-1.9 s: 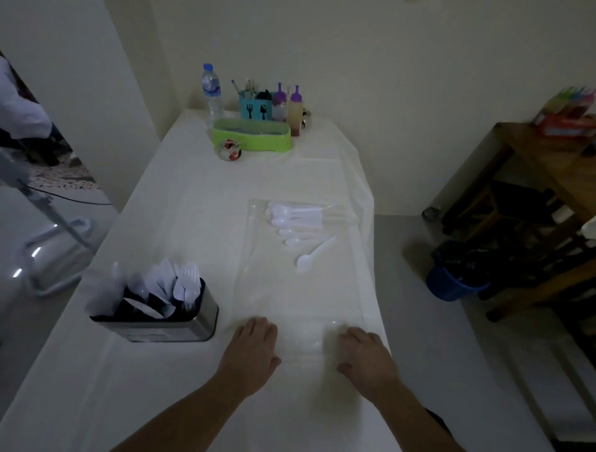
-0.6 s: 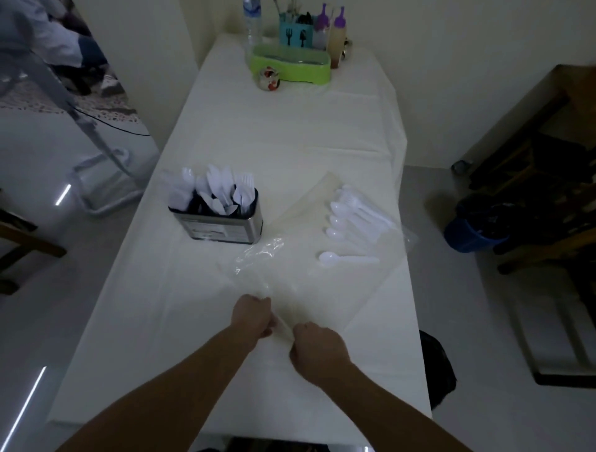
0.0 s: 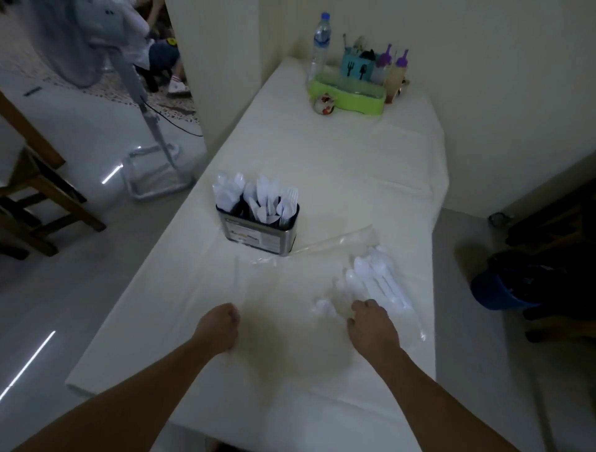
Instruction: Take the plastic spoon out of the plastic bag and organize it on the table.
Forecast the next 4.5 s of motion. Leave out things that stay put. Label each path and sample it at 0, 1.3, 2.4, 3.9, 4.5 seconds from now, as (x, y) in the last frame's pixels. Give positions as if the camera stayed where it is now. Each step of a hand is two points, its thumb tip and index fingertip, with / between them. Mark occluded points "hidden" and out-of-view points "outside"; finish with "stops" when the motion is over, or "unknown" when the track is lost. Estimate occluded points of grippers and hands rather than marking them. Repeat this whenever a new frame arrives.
clear plastic bag: (321, 303) (306, 314) (289, 332) (302, 326) (308, 335)
bunch of white plastic spoons: (361, 291) (343, 311) (305, 340) (226, 328) (237, 328)
bunch of white plastic cutlery: (387, 280) (368, 295) (314, 345) (240, 331) (256, 329)
left hand: (229, 323)/(237, 325) (219, 332)/(218, 310) (209, 341)/(217, 312) (213, 344)/(217, 310) (215, 341)/(217, 310)
right hand: (350, 316)/(353, 311) (388, 289)/(386, 295) (325, 281)/(330, 294) (332, 245)/(339, 258) (374, 297)/(389, 287)

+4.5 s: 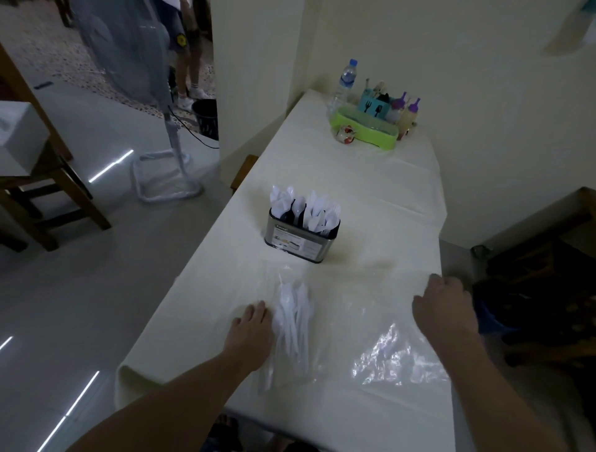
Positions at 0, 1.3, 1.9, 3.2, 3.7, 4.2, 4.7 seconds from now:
clear plastic bag: (359, 328) (334, 323) (330, 322) (331, 320) (340, 324) (344, 323) (349, 322)
bunch of white plastic spoons: (287, 322) (287, 305) (285, 304) (285, 308) (287, 308) (290, 311) (279, 309)
bunch of white plastic cutlery: (303, 324) (299, 305) (297, 305) (297, 304) (302, 307) stops
left hand: (266, 333)/(265, 306) (257, 319)/(257, 332) (253, 316)/(254, 332) (252, 317)/(259, 318) (300, 325)/(262, 322) (303, 328)/(266, 324) (280, 319)/(267, 318)
right hand: (421, 296)/(432, 289) (270, 329)/(262, 336) (277, 318)/(278, 329) (285, 314)/(286, 330) (300, 321)/(298, 332) (307, 325)/(306, 338) (299, 324)/(299, 339)

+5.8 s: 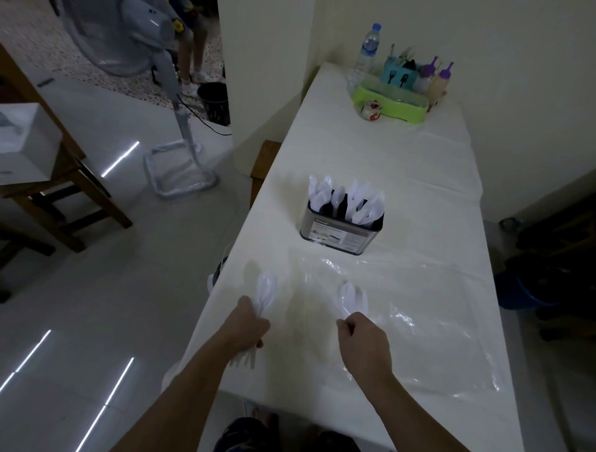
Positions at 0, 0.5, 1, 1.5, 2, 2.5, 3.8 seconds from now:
clear plastic bag: (405, 326) (401, 333) (404, 332) (414, 330) (418, 327) (426, 326) (413, 325)
bunch of white plastic spoons: (258, 312) (278, 296) (273, 301) (259, 306) stops
bunch of white plastic cutlery: (352, 304) (352, 311) (352, 318) (353, 324) (358, 334) (360, 334) (328, 323)
left hand: (264, 323)/(255, 308) (266, 313)/(261, 301) (282, 317)/(252, 304) (351, 345)/(339, 350) (368, 346)/(327, 334) (376, 346)/(339, 342) (330, 344)/(330, 348)
right hand: (342, 318)/(346, 334) (345, 331)/(348, 349) (351, 339)/(353, 354) (368, 340)/(370, 349) (401, 346)/(398, 361) (395, 346)/(398, 362) (372, 330)/(372, 342)

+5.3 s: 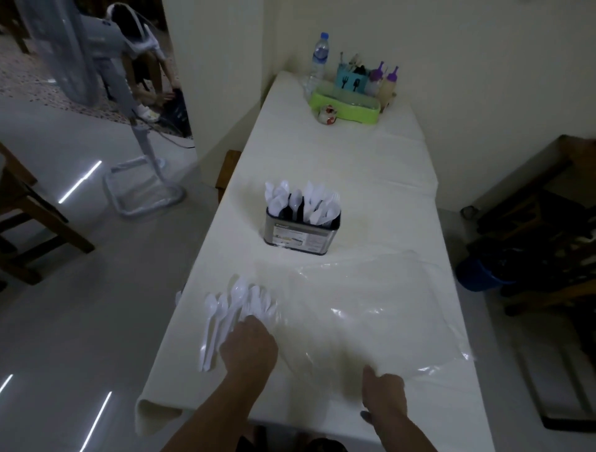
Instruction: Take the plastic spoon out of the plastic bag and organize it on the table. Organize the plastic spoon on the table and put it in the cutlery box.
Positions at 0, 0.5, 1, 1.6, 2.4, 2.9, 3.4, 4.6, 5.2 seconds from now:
clear plastic bag: (371, 322) (362, 317) (372, 324) (381, 303) (383, 258) (392, 238) (397, 233) stops
bunch of white plastic cutlery: (259, 309) (249, 317) (249, 317) (249, 317) (249, 317) (249, 317) (249, 317) (271, 326) (272, 323)
left hand: (261, 325)/(259, 330) (304, 334)/(293, 316) (323, 295)/(314, 284) (320, 292)/(316, 279) (350, 253)/(345, 254) (361, 226)/(355, 225) (343, 267)/(339, 263) (229, 338)/(221, 337) (237, 333)/(233, 341)
right hand: (364, 368)/(374, 389) (317, 361)/(322, 373) (392, 384)/(389, 378) (445, 328)/(440, 323) (445, 242)/(440, 241) (435, 236)/(443, 230) (388, 260)/(385, 252) (282, 344)/(285, 347) (280, 337)/(287, 346)

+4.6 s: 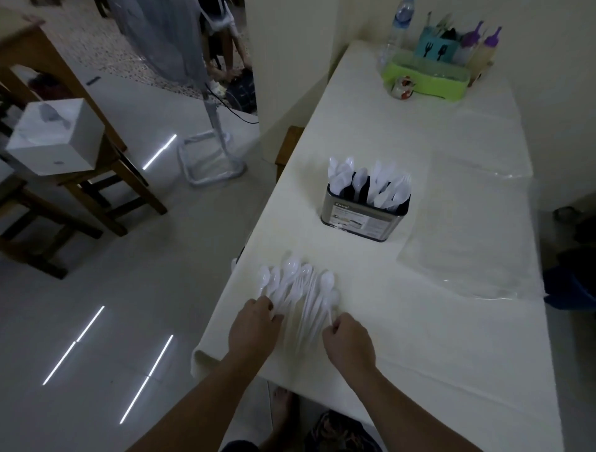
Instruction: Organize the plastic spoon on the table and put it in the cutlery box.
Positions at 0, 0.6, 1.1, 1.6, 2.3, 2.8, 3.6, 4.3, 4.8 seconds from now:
bunch of white plastic cutlery: (319, 306) (321, 303) (331, 298) (334, 304) (332, 305) (334, 305) (311, 290) (314, 295) (309, 296)
left hand: (280, 310)/(272, 308) (287, 306)/(283, 314) (282, 309)/(280, 318) (297, 304)/(298, 311) (282, 286)/(278, 287) (271, 276)/(269, 283) (302, 297)/(309, 306) (267, 292)/(253, 298) (257, 298)/(253, 308)
right hand: (331, 326)/(334, 329) (330, 318)/(336, 329) (318, 314)/(319, 327) (329, 316)/(326, 331) (324, 328)/(329, 338) (328, 323)/(334, 333) (297, 309)/(296, 300) (291, 321)/(293, 325) (288, 322)/(288, 328)

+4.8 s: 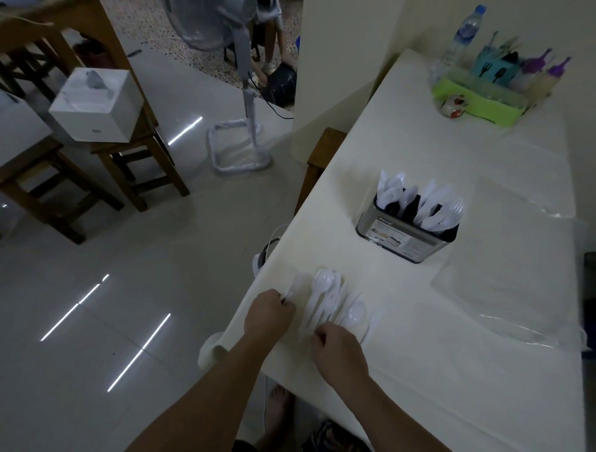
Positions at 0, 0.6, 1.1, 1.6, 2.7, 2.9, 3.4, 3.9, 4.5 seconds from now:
bunch of white plastic spoons: (292, 293) (272, 287) (283, 288) (291, 294) (304, 289) (298, 286) (312, 294) (311, 286) (311, 281)
bunch of white plastic cutlery: (335, 308) (331, 290) (334, 299) (335, 304) (352, 318) (353, 318) (359, 320) (362, 321) (351, 310)
left hand: (286, 302)/(281, 312) (278, 294)/(282, 298) (287, 298)/(295, 305) (304, 304)/(303, 314) (310, 307)/(300, 306) (302, 303)/(297, 307) (313, 311)/(312, 313) (307, 299)/(309, 307) (309, 297)/(310, 301)
right hand: (316, 333)/(314, 339) (310, 305)/(310, 312) (323, 322)/(324, 337) (296, 316)/(291, 323) (343, 331)/(347, 350) (352, 340)/(349, 354) (351, 342)/(348, 358) (352, 341)/(352, 352) (340, 331)/(336, 333)

